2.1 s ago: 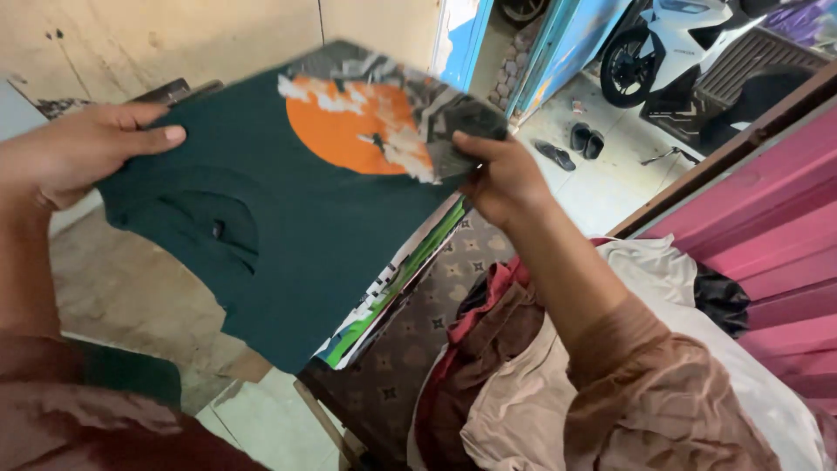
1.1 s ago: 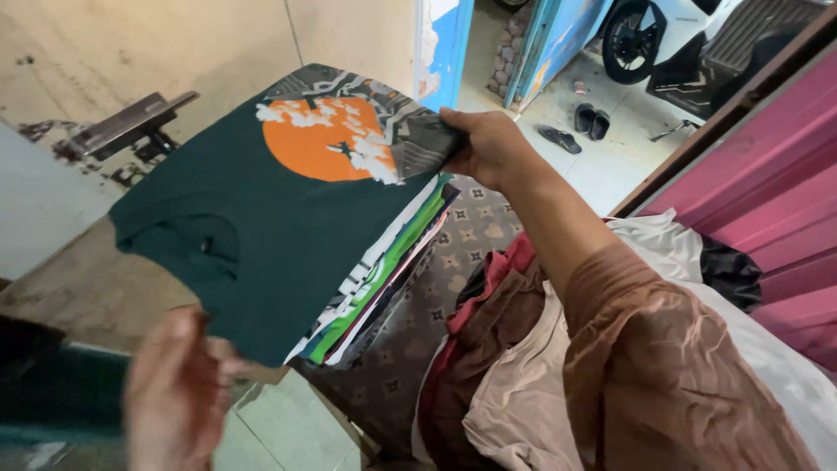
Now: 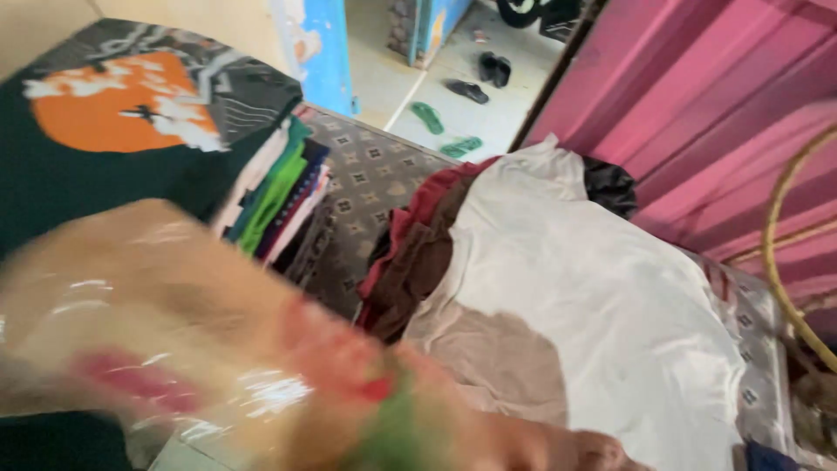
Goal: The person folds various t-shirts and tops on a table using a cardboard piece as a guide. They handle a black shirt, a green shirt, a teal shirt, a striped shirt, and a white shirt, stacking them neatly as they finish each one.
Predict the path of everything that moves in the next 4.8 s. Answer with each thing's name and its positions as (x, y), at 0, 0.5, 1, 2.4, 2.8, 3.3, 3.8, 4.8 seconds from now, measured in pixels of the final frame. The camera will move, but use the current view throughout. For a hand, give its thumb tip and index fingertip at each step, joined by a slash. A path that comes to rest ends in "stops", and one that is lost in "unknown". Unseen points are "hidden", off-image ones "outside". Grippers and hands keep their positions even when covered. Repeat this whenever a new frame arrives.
printed cardboard folding guide: (209, 340) (599, 265) (552, 282) (497, 278) (496, 276) (503, 216) stops
white t-shirt: (575, 307) (560, 317) (595, 281) (564, 282) (580, 280) (588, 309) (596, 307) (583, 290)
left hand: (477, 470)/(477, 464) (436, 295)/(427, 294) (468, 270)/(473, 241) (410, 375)/(396, 350) (426, 391)/(419, 348) (453, 401)/(457, 384) (474, 341)/(479, 322) (488, 263)/(472, 241)
right hand: (412, 456)/(410, 372) (578, 343)/(575, 334) (522, 355)/(519, 313) (468, 342)/(470, 299) (459, 339)/(464, 298) (523, 470)/(530, 428) outside (742, 398)/(746, 402)

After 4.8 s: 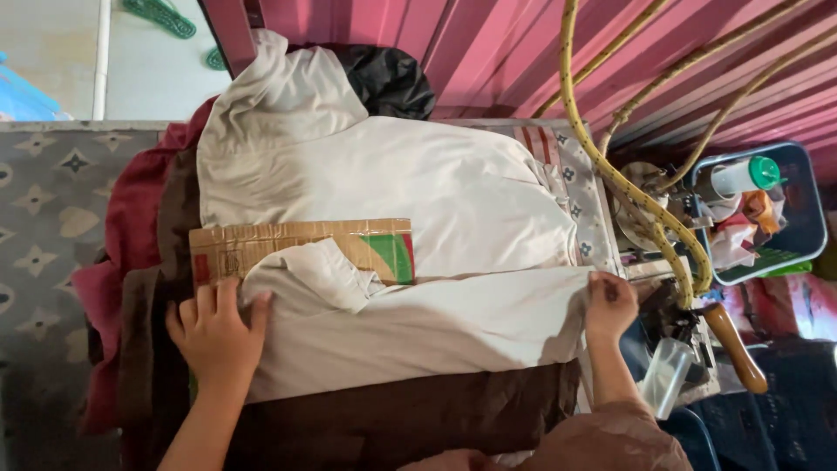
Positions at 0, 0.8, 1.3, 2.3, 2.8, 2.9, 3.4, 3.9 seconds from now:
white t-shirt: (405, 262) (395, 242) (403, 249) (400, 306) (398, 300) stops
left hand: (272, 296)/(233, 278) (245, 135)/(202, 113) (216, 136)/(215, 135) (355, 319)/(357, 267) (344, 308)/(341, 253) (317, 309)/(312, 242) (311, 370)/(312, 307) (301, 369)/(298, 304)
right hand: (590, 275)/(593, 274) (533, 162)/(522, 144) (565, 198)/(569, 176) (571, 231)/(576, 216) (562, 238)/(575, 226) (581, 230)/(583, 226) (569, 270)/(587, 249) (590, 266)/(586, 246)

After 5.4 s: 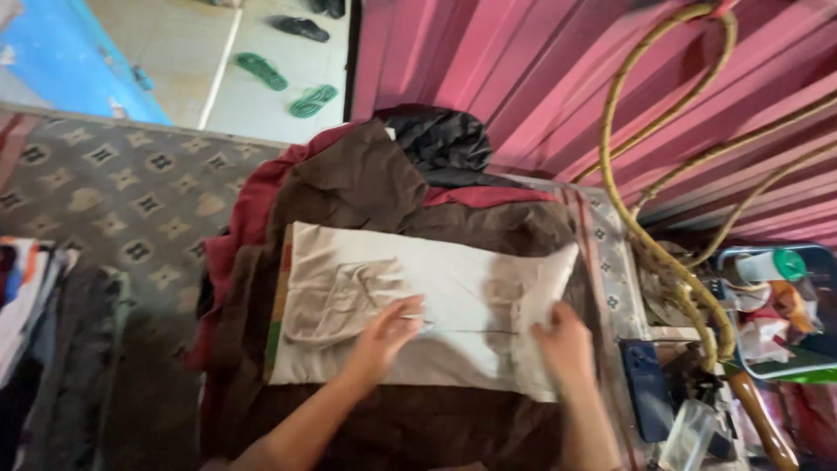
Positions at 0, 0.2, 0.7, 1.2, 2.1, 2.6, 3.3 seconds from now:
printed cardboard folding guide: (277, 304) (277, 304) (277, 304) (277, 304) (277, 304) (321, 356) (372, 418)
white t-shirt: (425, 311) (383, 310) (382, 311) (384, 310) (375, 313) (429, 360) (386, 326)
left hand: (415, 324)/(420, 305) (430, 299)/(431, 288) (335, 290)/(330, 271) (312, 349)/(291, 312) (303, 381)/(300, 345) (308, 390)/(320, 351) (324, 365)/(315, 357)
right hand: (532, 327)/(544, 315) (410, 356)/(428, 312) (448, 316)/(467, 298) (441, 320)/(444, 306) (437, 318)/(438, 303) (520, 362)/(506, 297) (429, 304)/(428, 272)

